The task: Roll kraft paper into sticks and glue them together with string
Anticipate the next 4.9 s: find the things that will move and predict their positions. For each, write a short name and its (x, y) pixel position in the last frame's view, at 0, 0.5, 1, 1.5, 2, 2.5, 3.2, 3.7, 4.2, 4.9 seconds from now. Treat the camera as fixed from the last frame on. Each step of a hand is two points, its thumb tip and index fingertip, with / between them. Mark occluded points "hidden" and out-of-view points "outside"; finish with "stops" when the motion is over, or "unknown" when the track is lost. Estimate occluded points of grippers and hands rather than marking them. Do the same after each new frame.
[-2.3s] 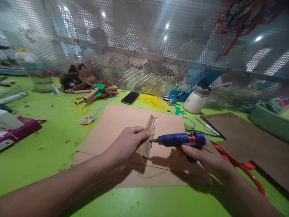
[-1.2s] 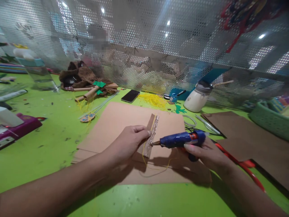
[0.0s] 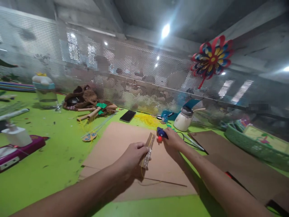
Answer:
pleated kraft paper strip: (148, 150) (151, 153) (157, 170) (160, 171) (157, 171) (156, 175) (157, 178) (159, 173) stops
left hand: (151, 149)/(149, 152) (157, 153)/(155, 155) (162, 169)/(164, 172) (159, 172)/(162, 178) (156, 164)/(158, 182) (158, 167)/(162, 184) (161, 173)/(168, 180) (162, 172)/(166, 176) stops
right hand: (164, 137)/(162, 135) (170, 141)/(165, 138) (166, 158)/(163, 159) (167, 174)/(162, 166) (168, 171)/(164, 166) (168, 174)/(164, 171) (168, 174)/(163, 169) (176, 166)/(166, 151) (179, 161)/(173, 153) (175, 157)/(172, 153)

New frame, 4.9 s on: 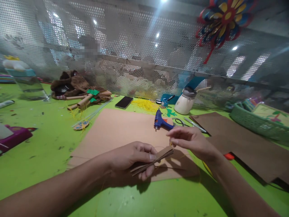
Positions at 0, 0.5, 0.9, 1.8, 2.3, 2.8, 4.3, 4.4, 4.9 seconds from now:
pleated kraft paper strip: (152, 160) (150, 150) (151, 152) (148, 162) (149, 161) (145, 150) (142, 139) (142, 140) (140, 141)
left hand: (157, 159)/(158, 162) (156, 145)/(156, 151) (157, 149)/(157, 153) (160, 151)/(156, 156) (159, 152)/(155, 157) (153, 139)/(150, 143) (139, 125)/(137, 131) (138, 124)/(137, 131) (134, 124)/(131, 129)
right hand: (171, 143)/(168, 138) (164, 136)/(161, 130) (161, 139)/(160, 128) (159, 144)/(155, 134) (159, 141)/(158, 134) (160, 135)/(158, 132) (144, 146)/(144, 139) (143, 146)/(144, 139) (144, 149)/(144, 141)

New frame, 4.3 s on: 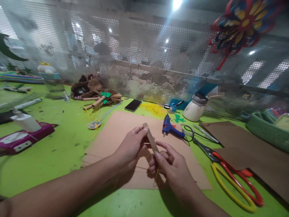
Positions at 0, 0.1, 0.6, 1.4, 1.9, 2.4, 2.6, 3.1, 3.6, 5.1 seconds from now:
pleated kraft paper strip: (152, 142) (152, 144) (149, 145) (149, 144) (148, 144) (155, 144) (156, 144) (155, 146) (153, 141) (155, 136)
left hand: (150, 128)/(148, 135) (149, 127)/(148, 134) (144, 127)/(142, 132) (144, 127)/(140, 131) (144, 126)/(140, 130) (152, 132)/(151, 137) (159, 137)/(155, 140) (159, 137)/(154, 141) (159, 140)/(154, 138) (155, 132)/(159, 134)
right hand: (155, 150)/(154, 143) (154, 150)/(154, 142) (154, 153)/(153, 145) (153, 154)/(151, 146) (152, 157)/(149, 146) (155, 150)/(157, 164) (156, 150)/(158, 165) (156, 152)/(158, 167) (154, 152)/(155, 165) (159, 151)/(158, 162)

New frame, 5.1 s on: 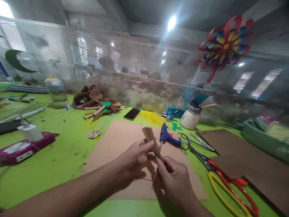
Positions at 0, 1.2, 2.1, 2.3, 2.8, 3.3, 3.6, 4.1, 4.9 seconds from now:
pleated kraft paper strip: (153, 145) (151, 147) (152, 149) (153, 152) (154, 150) (152, 152) (152, 155) stops
left hand: (152, 141)/(156, 143) (155, 144)/(155, 146) (155, 146)/(160, 150) (156, 147)/(163, 149) (159, 148)/(159, 150) (159, 150)/(157, 154) (158, 148)/(157, 151) (157, 148)/(157, 153) (156, 152)/(157, 152)
right hand: (157, 160)/(156, 171) (153, 167)/(152, 169) (151, 161)/(150, 175) (150, 164)/(149, 177) (151, 164)/(152, 172) (150, 163)/(153, 176) (154, 161)/(150, 179) (156, 158)/(152, 178) (152, 163)/(155, 178)

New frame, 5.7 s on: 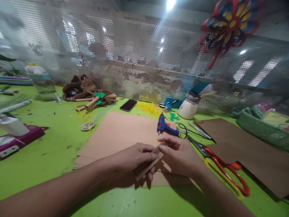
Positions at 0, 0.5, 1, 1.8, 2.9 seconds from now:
blue hot glue gun: (164, 125) (164, 125) (164, 125) (168, 117) (162, 127)
pleated kraft paper strip: (150, 162) (154, 152) (151, 141) (150, 140) (141, 134)
left hand: (159, 156)/(160, 165) (157, 151)/(156, 161) (153, 145)/(148, 151) (151, 141)/(147, 148) (147, 136)/(144, 135)
right hand: (160, 147)/(157, 142) (164, 140)/(162, 134) (171, 127)/(168, 129) (171, 125)/(170, 120) (168, 116)/(167, 114)

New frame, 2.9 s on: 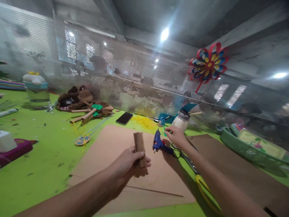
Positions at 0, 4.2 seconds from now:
pleated kraft paper strip: (140, 150) (152, 156)
left hand: (146, 152)/(142, 150) (157, 169)/(152, 167)
right hand: (164, 132)/(163, 129) outside

